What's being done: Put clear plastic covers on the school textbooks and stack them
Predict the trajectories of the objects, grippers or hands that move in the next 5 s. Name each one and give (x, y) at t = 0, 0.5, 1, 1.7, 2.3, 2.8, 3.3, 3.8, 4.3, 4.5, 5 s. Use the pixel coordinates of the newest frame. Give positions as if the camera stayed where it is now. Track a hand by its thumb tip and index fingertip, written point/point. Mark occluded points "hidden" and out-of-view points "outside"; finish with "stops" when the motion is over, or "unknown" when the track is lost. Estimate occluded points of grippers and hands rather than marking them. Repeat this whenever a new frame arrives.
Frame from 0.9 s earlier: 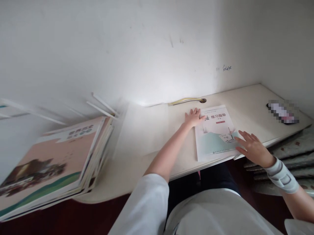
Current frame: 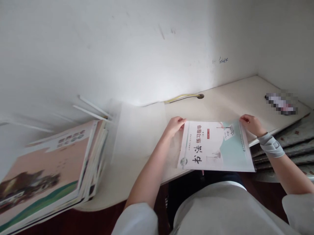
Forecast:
white and green calligraphy textbook: (215, 145) (215, 137) (214, 133) (209, 134) stops
clear plastic book cover: (215, 142) (215, 135) (213, 131) (209, 132) (213, 136) (212, 135) (212, 136) (212, 134) (212, 134) (213, 134) (216, 134)
left hand: (187, 120)/(185, 124) (183, 115)/(185, 117) (183, 118)/(183, 115) (209, 135)/(205, 123) (196, 132)/(188, 124) (208, 123)/(204, 116) (187, 126)/(180, 121) (178, 121)/(176, 118) (179, 120)/(179, 121) (178, 120)/(177, 125) (179, 122)/(175, 128)
right hand: (240, 120)/(240, 122) (236, 108)/(234, 109) (227, 105)/(225, 106) (198, 127)/(198, 118) (220, 119)/(221, 111) (207, 118)/(208, 114) (221, 117)/(221, 110) (216, 117)/(215, 110) (211, 112)/(211, 115) (221, 109)/(227, 113) (224, 109)/(227, 110)

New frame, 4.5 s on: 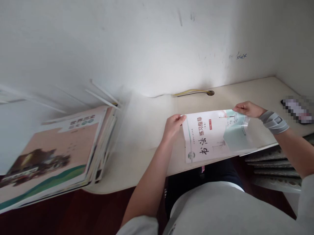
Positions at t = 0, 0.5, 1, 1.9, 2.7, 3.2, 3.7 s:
white and green calligraphy textbook: (216, 135) (218, 135) (217, 135) (216, 134) (219, 136) (224, 130) (249, 96)
clear plastic book cover: (221, 135) (223, 134) (221, 134) (219, 134) (223, 135) (228, 130) (253, 96)
left hand: (186, 116)/(185, 121) (187, 118)/(182, 123) (188, 119)/(186, 118) (202, 119)/(201, 116) (205, 125)/(202, 115) (205, 154)/(205, 139) (238, 113)/(234, 103)
right hand: (233, 110)/(238, 114) (235, 110)/(237, 111) (235, 110)/(237, 110) (220, 112)/(223, 114) (225, 122)/(224, 111) (229, 120)/(229, 109) (243, 112)/(247, 106)

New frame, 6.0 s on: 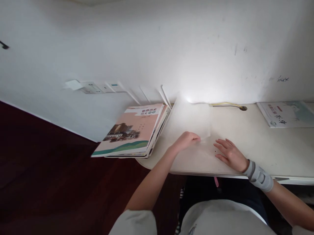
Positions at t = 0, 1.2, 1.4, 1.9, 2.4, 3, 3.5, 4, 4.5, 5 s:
pink world history textbook: (132, 130) (132, 130) (132, 130) (134, 135) (190, 117) (206, 139) (207, 138) (206, 137) (214, 138) (216, 138)
clear plastic book cover: (189, 122) (216, 136) (215, 137) (234, 137) (234, 137) (234, 137) (234, 137) (234, 137) (234, 137) (220, 135)
left hand: (203, 138)/(201, 141) (181, 160)/(180, 164) (164, 148)/(159, 143) (138, 146)/(138, 146) (170, 137)/(167, 138) (186, 150)/(182, 144) (186, 153)/(183, 146) (216, 152)/(218, 140) (246, 157)/(249, 151) (249, 158)/(253, 152)
right hand: (217, 154)/(213, 144) (263, 173)/(259, 159) (264, 175)/(260, 160) (263, 172)/(259, 159) (257, 167)/(256, 154) (249, 168)/(247, 154) (225, 166)/(225, 151) (229, 161)/(227, 147) (254, 157)/(254, 148) (262, 154)/(255, 149)

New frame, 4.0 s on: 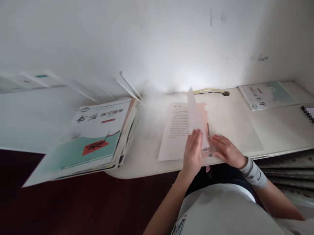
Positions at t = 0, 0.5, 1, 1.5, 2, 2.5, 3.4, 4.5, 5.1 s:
pink world history textbook: (189, 131) (200, 128) (202, 128) (205, 128) (208, 128) (207, 127) (209, 128) (212, 128) (213, 129)
clear plastic book cover: (218, 124) (218, 124) (202, 127) (207, 126) (207, 127) (204, 127) (205, 127) (207, 128) (208, 128)
left hand: (201, 147)/(200, 133) (231, 145)/(234, 138) (234, 145)/(237, 138) (237, 150)/(238, 142) (243, 156)/(242, 143) (214, 151)/(224, 142) (219, 148)/(227, 142) (229, 153)/(233, 139) (221, 152)/(225, 140)
right hand: (215, 151)/(212, 138) (239, 143)/(238, 134) (245, 139)/(239, 135) (250, 138)/(246, 134) (248, 139)/(244, 134) (253, 142)/(253, 135) (253, 143)/(254, 135) (242, 151)/(244, 138) (232, 156)/(225, 147)

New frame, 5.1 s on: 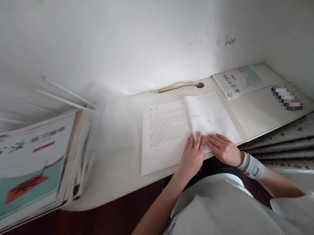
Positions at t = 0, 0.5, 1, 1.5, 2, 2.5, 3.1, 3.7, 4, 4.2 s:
pink world history textbook: (187, 130) (188, 129) (194, 128) (193, 127) (194, 129) (194, 127) (194, 129) (208, 128) (207, 126) (206, 125)
clear plastic book cover: (183, 129) (183, 129) (185, 128) (186, 127) (184, 129) (176, 129) (141, 141) (150, 141) stops
left hand: (202, 150)/(204, 137) (204, 151)/(207, 140) (198, 131)/(193, 115) (208, 114)/(196, 105) (165, 115)/(161, 109) (146, 135)/(142, 134) (159, 120)/(154, 126) (120, 147)/(115, 142) (183, 134)/(179, 124) (190, 135)/(182, 124)
right hand: (213, 153)/(205, 144) (227, 118)/(227, 108) (225, 119)/(226, 109) (225, 119)/(226, 109) (222, 123)/(222, 110) (198, 153)/(196, 139) (185, 114)/(176, 112) (224, 114)/(218, 109) (220, 117)/(218, 112) (222, 118)/(221, 112)

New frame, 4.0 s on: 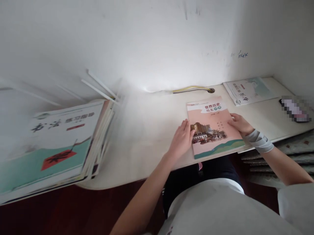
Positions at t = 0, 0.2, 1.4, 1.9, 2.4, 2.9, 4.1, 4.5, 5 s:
pink world history textbook: (214, 129) (213, 128) (218, 128) (220, 125) (222, 126) (222, 125) (211, 129) stops
clear plastic book cover: (164, 134) (164, 134) (164, 134) (164, 134) (164, 134) (157, 131) (152, 136) (155, 135) (157, 135)
right hand: (227, 121)/(225, 116) (228, 122)/(228, 117) (235, 125)/(236, 123) (236, 123)/(234, 116) (206, 138)/(206, 120) (205, 136)/(206, 122) (195, 133)/(194, 120) (193, 124)/(192, 112) (188, 113)/(190, 104)

